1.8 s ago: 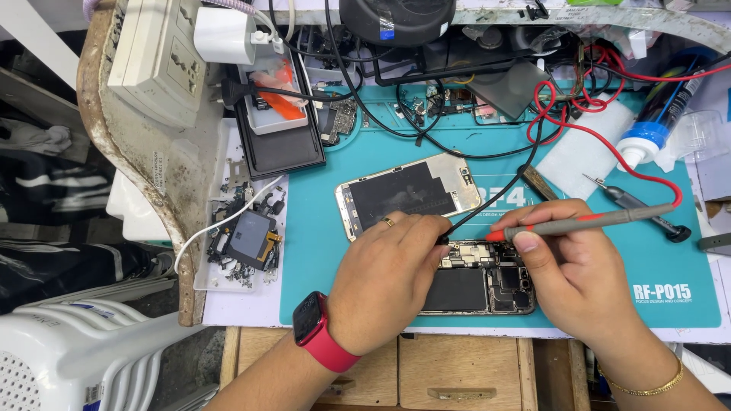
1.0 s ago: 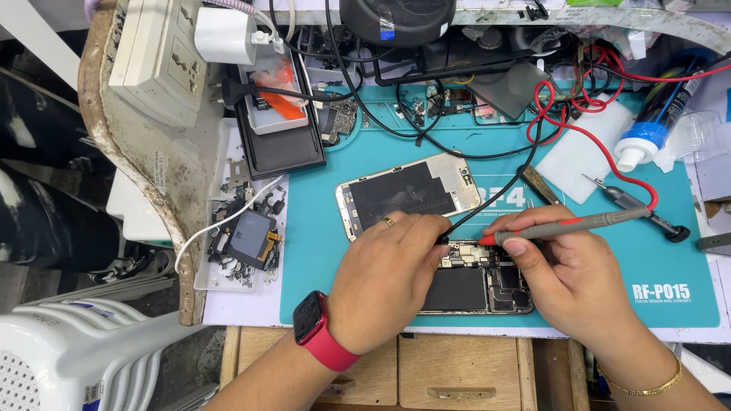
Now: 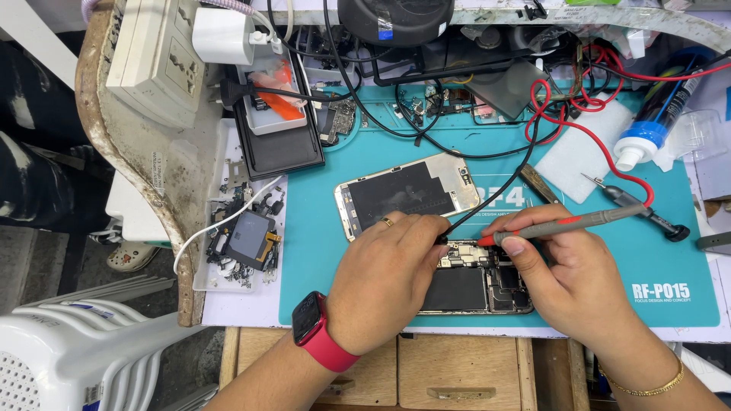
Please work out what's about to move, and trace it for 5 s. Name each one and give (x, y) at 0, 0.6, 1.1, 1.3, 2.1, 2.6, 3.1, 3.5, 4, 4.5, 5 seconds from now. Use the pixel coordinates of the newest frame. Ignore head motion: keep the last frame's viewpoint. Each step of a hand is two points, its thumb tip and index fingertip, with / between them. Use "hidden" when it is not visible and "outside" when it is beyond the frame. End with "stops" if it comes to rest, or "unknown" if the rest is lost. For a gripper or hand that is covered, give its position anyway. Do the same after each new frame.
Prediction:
red and grey multimeter probe: (562, 225) (564, 224) (592, 218) (588, 227) (584, 227) stops
right hand: (510, 237)/(500, 235) (512, 236)/(501, 234) (532, 230)/(544, 221) (526, 235)/(544, 230) (522, 235)/(536, 231) stops

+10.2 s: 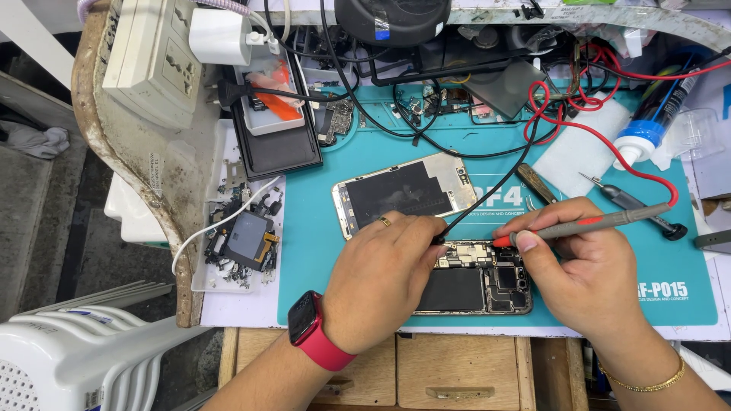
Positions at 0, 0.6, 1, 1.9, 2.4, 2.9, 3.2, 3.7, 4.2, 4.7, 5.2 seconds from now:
red and grey multimeter probe: (580, 225) (581, 225) (582, 227) (589, 224) (603, 224) (597, 222) stops
right hand: (523, 234)/(533, 231) (522, 235)/(534, 231) (523, 236)/(534, 231) (528, 230)/(542, 225) (541, 225)/(557, 226) (537, 230)/(548, 229) stops

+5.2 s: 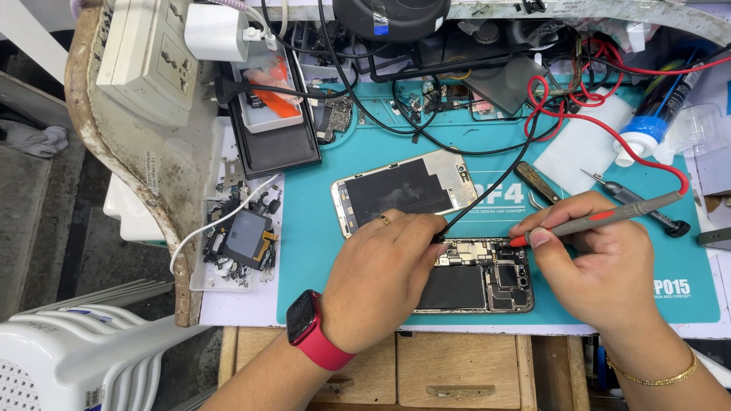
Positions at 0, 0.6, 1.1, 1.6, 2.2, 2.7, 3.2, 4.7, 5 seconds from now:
red and grey multimeter probe: (595, 218) (596, 219) (577, 234) (570, 237) (572, 236) (575, 236) (567, 262) (556, 258) (556, 257)
right hand: (538, 231)/(548, 228) (538, 230)/(549, 229) (517, 249)/(531, 241) (512, 252)/(527, 245) (513, 251)/(528, 244) (514, 251)/(529, 241) (501, 267)/(523, 256) (494, 260)/(509, 255) (494, 260)/(510, 256)

